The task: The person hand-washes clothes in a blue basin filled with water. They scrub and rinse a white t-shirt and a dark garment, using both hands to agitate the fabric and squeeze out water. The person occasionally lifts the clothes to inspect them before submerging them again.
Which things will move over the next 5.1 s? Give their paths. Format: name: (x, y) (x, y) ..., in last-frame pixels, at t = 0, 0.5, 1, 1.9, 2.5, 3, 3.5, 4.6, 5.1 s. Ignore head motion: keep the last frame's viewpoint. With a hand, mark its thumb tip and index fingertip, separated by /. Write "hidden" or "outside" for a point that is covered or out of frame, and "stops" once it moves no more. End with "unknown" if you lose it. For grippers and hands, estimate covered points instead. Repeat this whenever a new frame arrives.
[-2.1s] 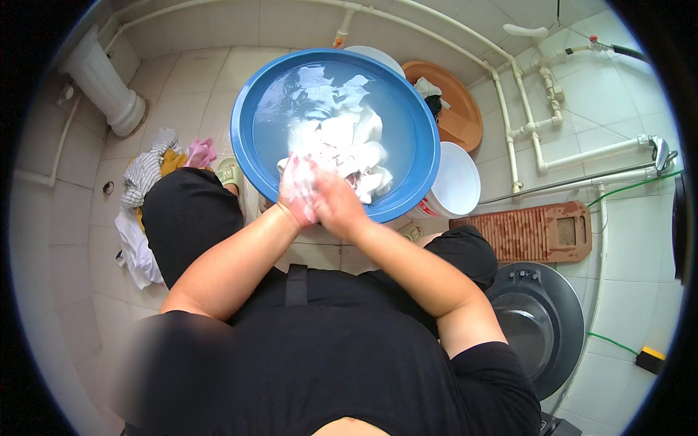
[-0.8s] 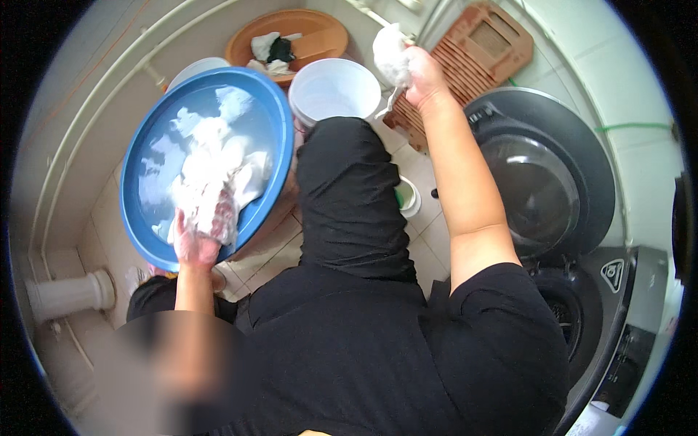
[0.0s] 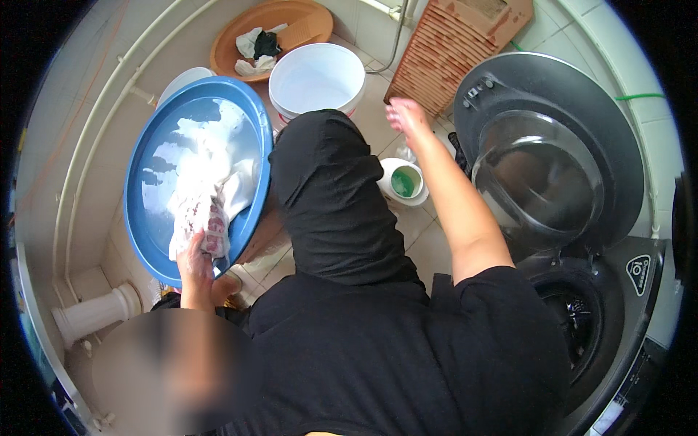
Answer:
white t-shirt with dark red print: (207, 199) (188, 228) (204, 229) (188, 197) (202, 226) (182, 199) (199, 223) (171, 216) (174, 215)
left hand: (198, 228)/(194, 213) (161, 239)/(166, 201) (167, 192)/(179, 184) (175, 202)/(181, 197) (176, 199)/(182, 191) (172, 204)/(178, 195) (174, 198)/(180, 190) (142, 205)/(157, 192) (149, 216)/(150, 198)
right hand: (392, 103)/(387, 105) (161, 185)/(173, 191) (163, 223)/(170, 209) (170, 238)/(177, 232) (167, 206)/(177, 204) (172, 235)/(179, 233) (165, 208)/(174, 204) (146, 159)/(149, 162) (155, 144)/(159, 148)

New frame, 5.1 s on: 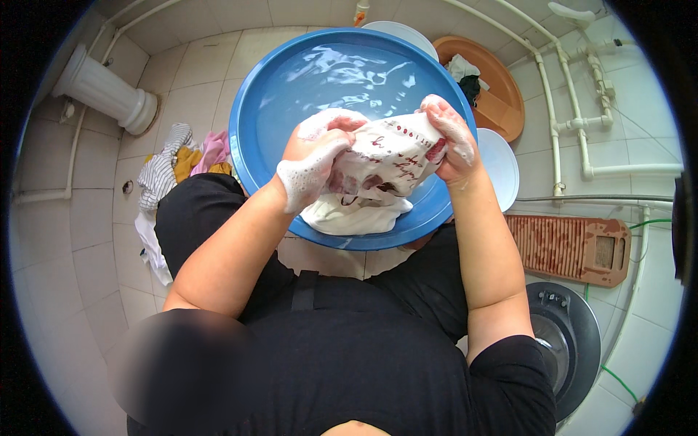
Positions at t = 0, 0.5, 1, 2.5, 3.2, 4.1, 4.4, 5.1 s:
white t-shirt with dark red print: (371, 172) (372, 170) (372, 171) (362, 194) (351, 164) (355, 194) (358, 193) (358, 175)
left hand: (350, 140)/(363, 125) (370, 149)/(368, 117) (366, 147)/(362, 119) (359, 138)/(374, 145) (315, 94)/(343, 94) (343, 135)/(364, 137) (347, 137)/(368, 138) (351, 166)/(343, 173)
right hand: (432, 106)/(427, 111) (431, 106)/(425, 104) (426, 102)/(419, 102) (354, 141)/(361, 150) (364, 128)/(365, 125) (346, 145)/(350, 142) (350, 140)/(356, 135) (376, 147)/(390, 137)

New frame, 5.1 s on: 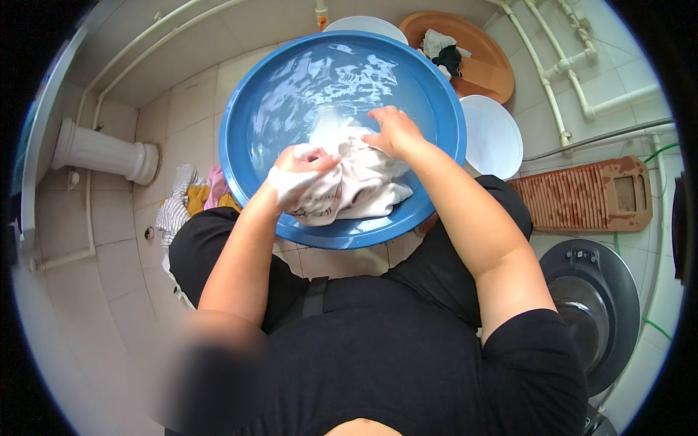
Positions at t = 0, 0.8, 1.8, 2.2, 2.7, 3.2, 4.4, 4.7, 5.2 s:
white t-shirt with dark red print: (349, 174) (376, 150) (344, 137) (344, 147) (341, 137) (344, 132) (366, 155) (358, 147) (352, 147)
left hand: (334, 168)/(329, 177) (355, 178)/(348, 167) (343, 156)/(313, 123) (320, 132)/(316, 131) (315, 114)/(310, 107) (314, 119)/(330, 121) (345, 135)/(339, 132) (310, 108)/(322, 114) (304, 115)/(313, 113)
right hand: (362, 143)/(375, 129) (457, 57)/(436, 46) (365, 135)/(355, 111) (355, 130)/(366, 110) (351, 120)/(352, 116) (306, 139)/(313, 130) (366, 126)/(375, 127) (372, 97)/(376, 102) (371, 116)/(371, 111)

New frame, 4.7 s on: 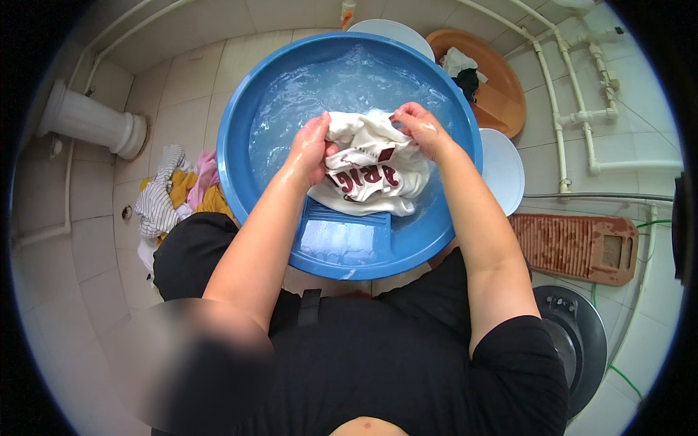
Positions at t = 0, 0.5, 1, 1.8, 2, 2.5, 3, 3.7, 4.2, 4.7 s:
white t-shirt with dark red print: (369, 166) (361, 163) (367, 174) (350, 165) (358, 170) (362, 167) (381, 168) (365, 168) (366, 162) (364, 174)
left hand: (326, 115)/(337, 123) (317, 120)/(327, 119) (345, 146)/(328, 140) (315, 115)/(314, 115) (328, 170)/(313, 144) (330, 189)/(324, 173) (335, 185)/(330, 159) (250, 124)/(340, 112) (309, 132)/(314, 135) (294, 119)/(305, 118)
right hand: (394, 115)/(395, 120) (388, 134)/(387, 127) (390, 144)/(407, 137) (383, 171)/(382, 154) (392, 170)/(397, 162) (389, 174)/(392, 148) (407, 142)/(407, 141) (390, 172)/(370, 168) (387, 125)/(396, 121) (314, 140)/(313, 130)

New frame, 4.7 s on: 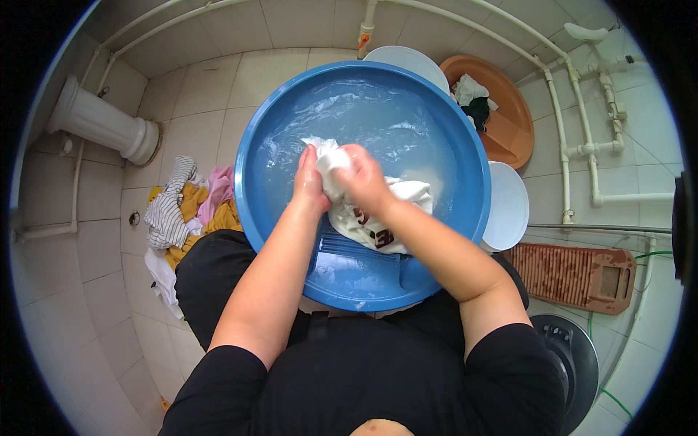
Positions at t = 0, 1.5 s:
white t-shirt with dark red print: (376, 207) (372, 187)
left hand: (310, 147)/(321, 146) (322, 150)/(338, 155)
right hand: (332, 174)/(331, 163) (312, 223)/(313, 203)

